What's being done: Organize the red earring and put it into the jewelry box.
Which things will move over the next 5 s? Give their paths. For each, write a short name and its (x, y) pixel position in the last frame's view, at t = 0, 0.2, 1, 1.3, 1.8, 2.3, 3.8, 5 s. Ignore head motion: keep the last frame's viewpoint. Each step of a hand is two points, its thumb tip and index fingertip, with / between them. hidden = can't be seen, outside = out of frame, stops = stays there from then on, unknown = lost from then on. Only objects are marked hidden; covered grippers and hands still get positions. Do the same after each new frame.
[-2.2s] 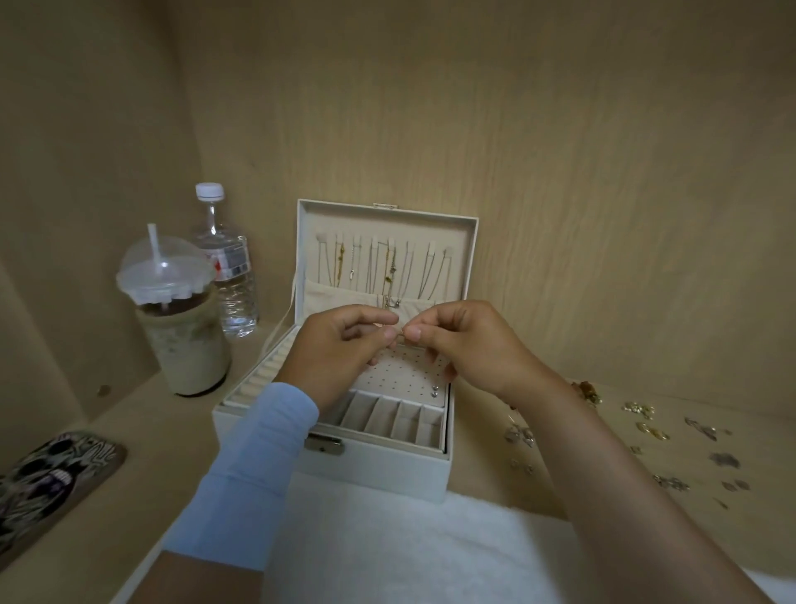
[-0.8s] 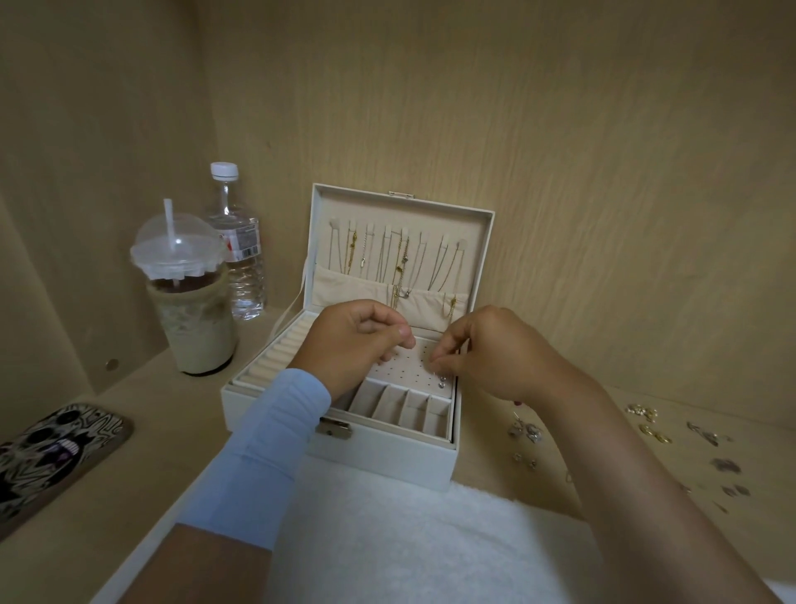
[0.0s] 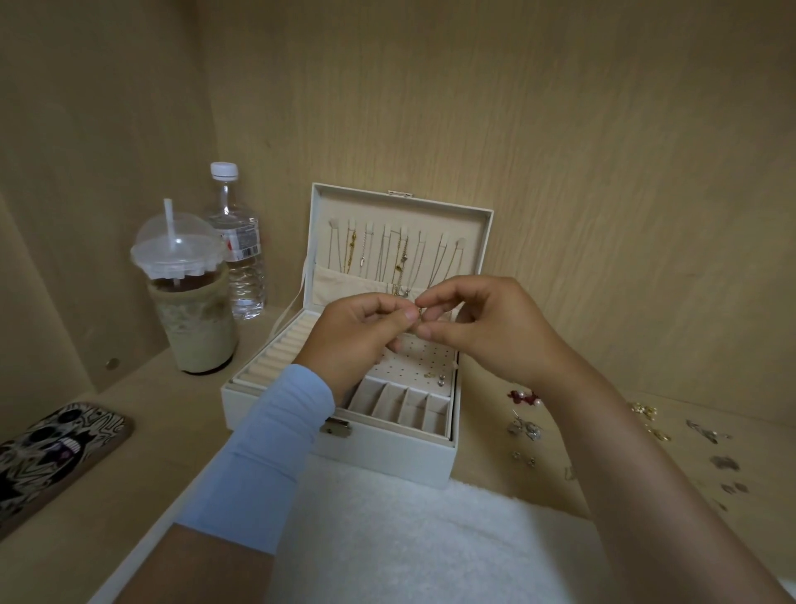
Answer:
small gold earring: (420, 313) (419, 314) (425, 375) stops
silver drop earring pair: (524, 428) (524, 428) (524, 428) (524, 428) (524, 428) (524, 428) (538, 429) (441, 380)
left hand: (410, 313)/(418, 314) (410, 313)/(424, 317) (410, 361)/(412, 368) (411, 366)/(413, 370) (420, 337)/(422, 326) (421, 348)/(429, 340) (530, 406)/(526, 404) (422, 365)/(439, 366)
right hand: (417, 330)/(415, 306) (419, 321)/(420, 310) (431, 368)/(430, 371) (430, 371)/(431, 374) (416, 333)/(422, 324) (427, 345)/(427, 346) (545, 424)/(532, 420) (441, 412)/(442, 406)

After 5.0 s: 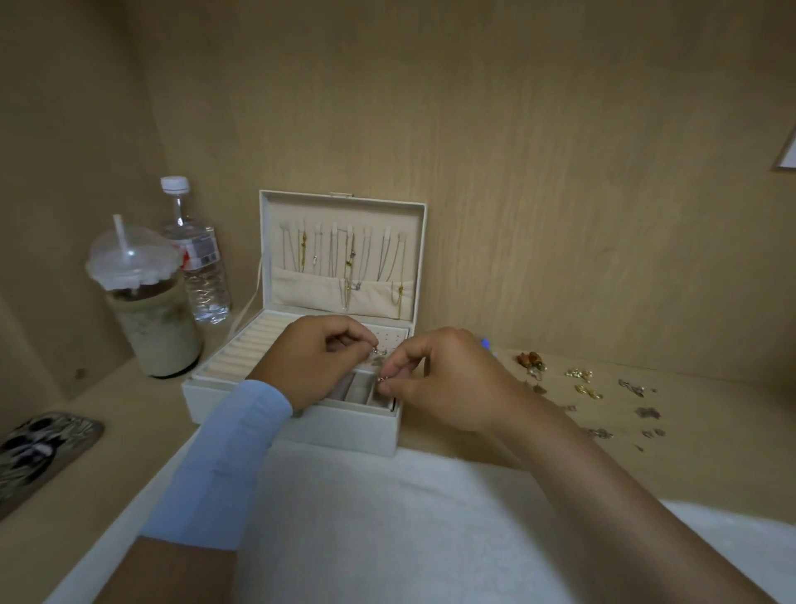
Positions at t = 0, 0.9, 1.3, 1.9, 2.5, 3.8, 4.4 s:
silver drop earring pair: (379, 359) (378, 387) (380, 397) hidden hidden (378, 400) (378, 400)
small silver earring pair: (466, 425) (466, 425) (466, 425) (466, 425) (470, 419) (311, 293) (309, 292)
left hand: (366, 349)/(378, 347) (380, 378)/(382, 372) (375, 385)/(377, 377) (415, 360)/(419, 361) (468, 416)/(464, 410) (308, 300)/(314, 301) (303, 300)/(310, 298)
right hand: (381, 387)/(382, 382) (382, 385)/(379, 379) (386, 385)/(381, 391) (472, 395)/(462, 395) (477, 427)/(473, 417) (315, 297)/(308, 291) (308, 292)/(309, 289)

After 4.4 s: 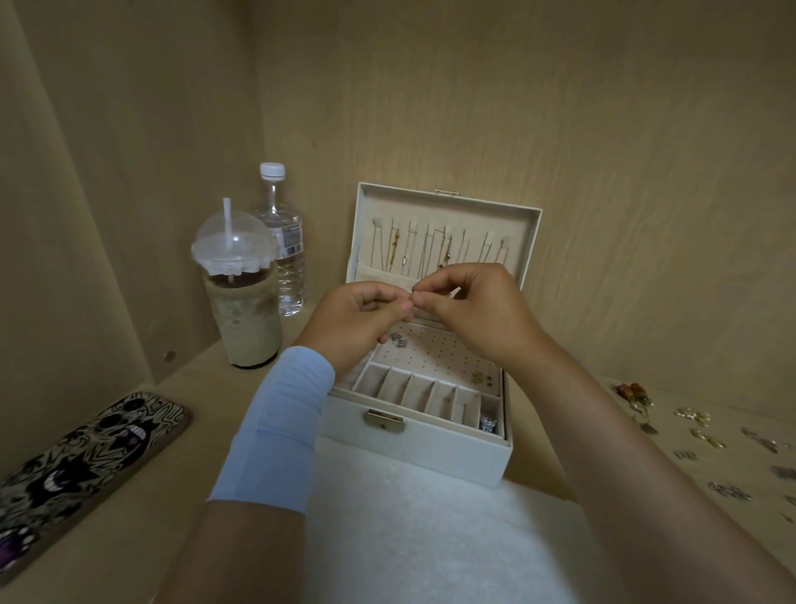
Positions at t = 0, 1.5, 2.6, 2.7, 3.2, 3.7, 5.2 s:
small silver earring pair: (412, 295) (401, 293) hidden hidden (389, 352) stops
blue flower earring: (574, 373) (574, 373) (574, 373) (574, 373) (574, 373) (582, 374) (598, 328)
blue flower earring: (561, 371) (561, 371) (561, 371) (561, 371) (561, 371) (572, 376) (577, 341)
left hand: (407, 303)/(415, 302) (392, 289)/(403, 297) (401, 332)/(400, 319) (432, 332)/(435, 321) (566, 360)/(573, 355) (559, 376)/(553, 379) (570, 323)/(568, 325)
right hand: (413, 295)/(413, 292) (404, 297)/(402, 291) (441, 325)/(437, 330) (487, 332)/(481, 337) (600, 373)/(583, 359) (594, 370)/(592, 374) (600, 327)/(594, 316)

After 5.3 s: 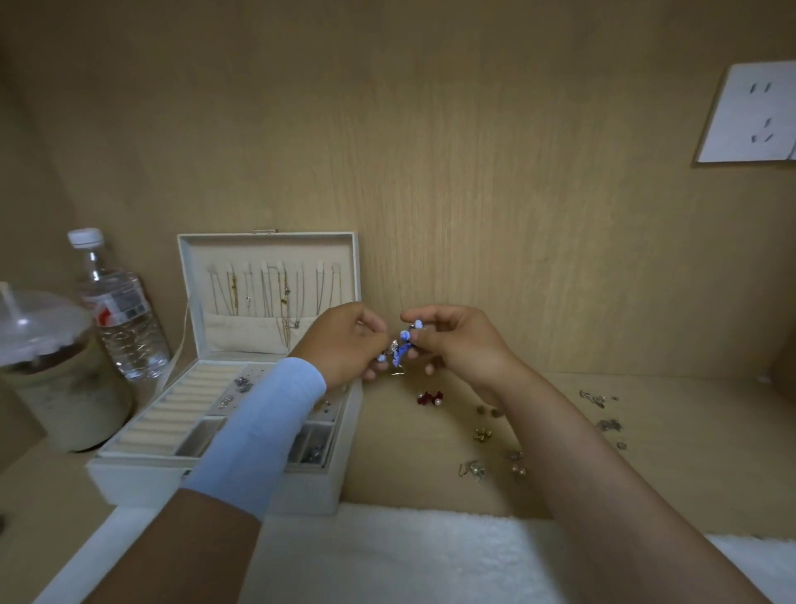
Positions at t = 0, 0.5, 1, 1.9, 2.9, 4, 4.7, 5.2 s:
blue flower earring: (408, 336) (296, 410) (281, 444) (275, 458) stops
blue flower earring: (392, 355) (255, 381) (254, 374) (312, 389) (291, 427) (294, 437) stops
left hand: (382, 334)/(385, 333) (252, 380)/(260, 349) (254, 381)/(258, 361) (289, 418)/(288, 413) (273, 420)/(279, 417) (289, 429)/(283, 422) (294, 443)/(290, 440) (291, 435)/(298, 429)
right hand: (409, 335)/(401, 321) (295, 400)/(284, 380) (287, 434)/(282, 425) (320, 391)/(315, 388) (278, 419)/(295, 413) (303, 439)/(303, 433) (302, 438)/(296, 428) (314, 408)/(300, 395)

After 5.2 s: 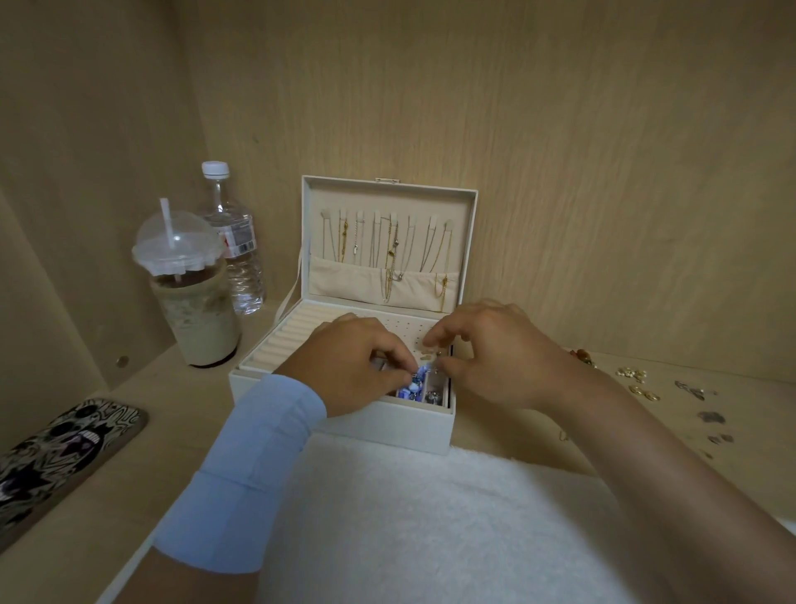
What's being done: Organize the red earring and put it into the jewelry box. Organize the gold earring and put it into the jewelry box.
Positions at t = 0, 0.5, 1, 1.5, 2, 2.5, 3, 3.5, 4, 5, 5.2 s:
white jewelry box: (366, 334) (366, 334) (366, 334) (366, 334) (366, 334) (366, 334) (366, 334) (366, 334) (366, 334) (443, 348) (443, 343)
blue flower earring: (408, 392) (408, 392) (408, 392) (408, 394) (498, 416) stops
blue flower earring: (418, 377) (412, 374) (438, 305) (429, 338) (415, 362) (415, 377) (414, 387) (413, 379) (497, 402) stops
left hand: (414, 375)/(423, 370) (404, 367)/(409, 364) (404, 358)/(418, 359) (406, 365)/(419, 389) (388, 341)/(397, 350) (409, 369)/(426, 364) (416, 383)/(412, 373) (409, 376)/(408, 363) (389, 337)/(384, 323) (425, 365)/(385, 325) (444, 344)/(403, 294)
right hand: (433, 354)/(419, 340) (414, 369)/(419, 372) (455, 293)/(451, 303) (439, 315)/(443, 326) (423, 343)/(427, 356) (431, 362)/(423, 372) (421, 373)/(410, 379) (422, 382)/(420, 376) (421, 349)/(421, 321) (487, 370)/(505, 337) (515, 364)/(532, 321)

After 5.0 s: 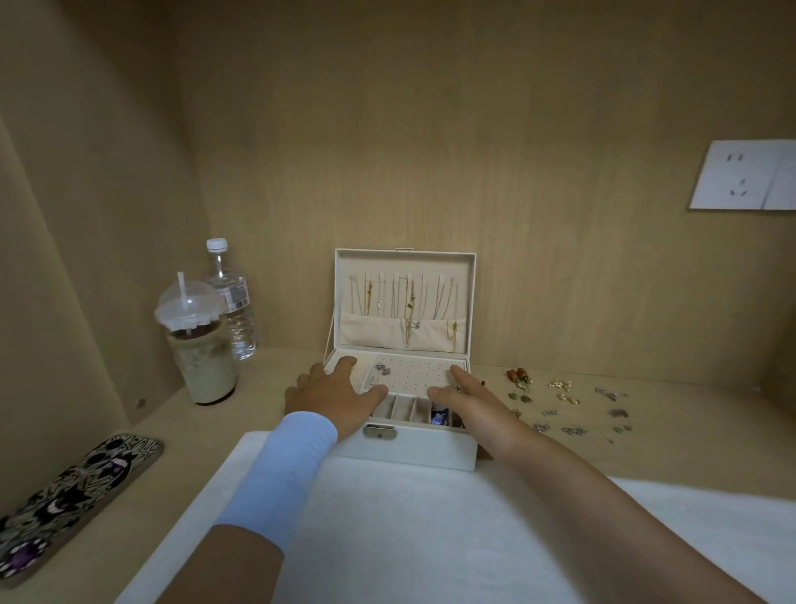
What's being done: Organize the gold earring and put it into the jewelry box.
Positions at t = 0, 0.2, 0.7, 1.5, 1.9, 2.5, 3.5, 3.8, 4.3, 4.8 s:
red earring: hidden hidden (482, 382) (478, 336) (479, 335) (431, 317) (379, 356) stops
red earring: hidden hidden (474, 383) (469, 335) (464, 332) (425, 313) (375, 311) (386, 312) (398, 310) (400, 310)
left hand: (383, 385)/(354, 358) (395, 367)/(365, 332) (485, 354)/(481, 351) (483, 351)/(490, 326) (465, 337)/(467, 330) (426, 318)/(427, 314) (371, 312)/(379, 311) (384, 315)/(385, 310) (391, 311)/(396, 306) (394, 313)/(398, 306)
right hand: (427, 384)/(447, 360) (448, 378)/(465, 346) (482, 379)/(477, 366) (480, 340)/(475, 341) (474, 329)/(469, 337) (433, 317)/(430, 318) (385, 354)/(376, 355) (395, 329)/(388, 311) (399, 317)/(395, 302) (401, 316)/(396, 300)

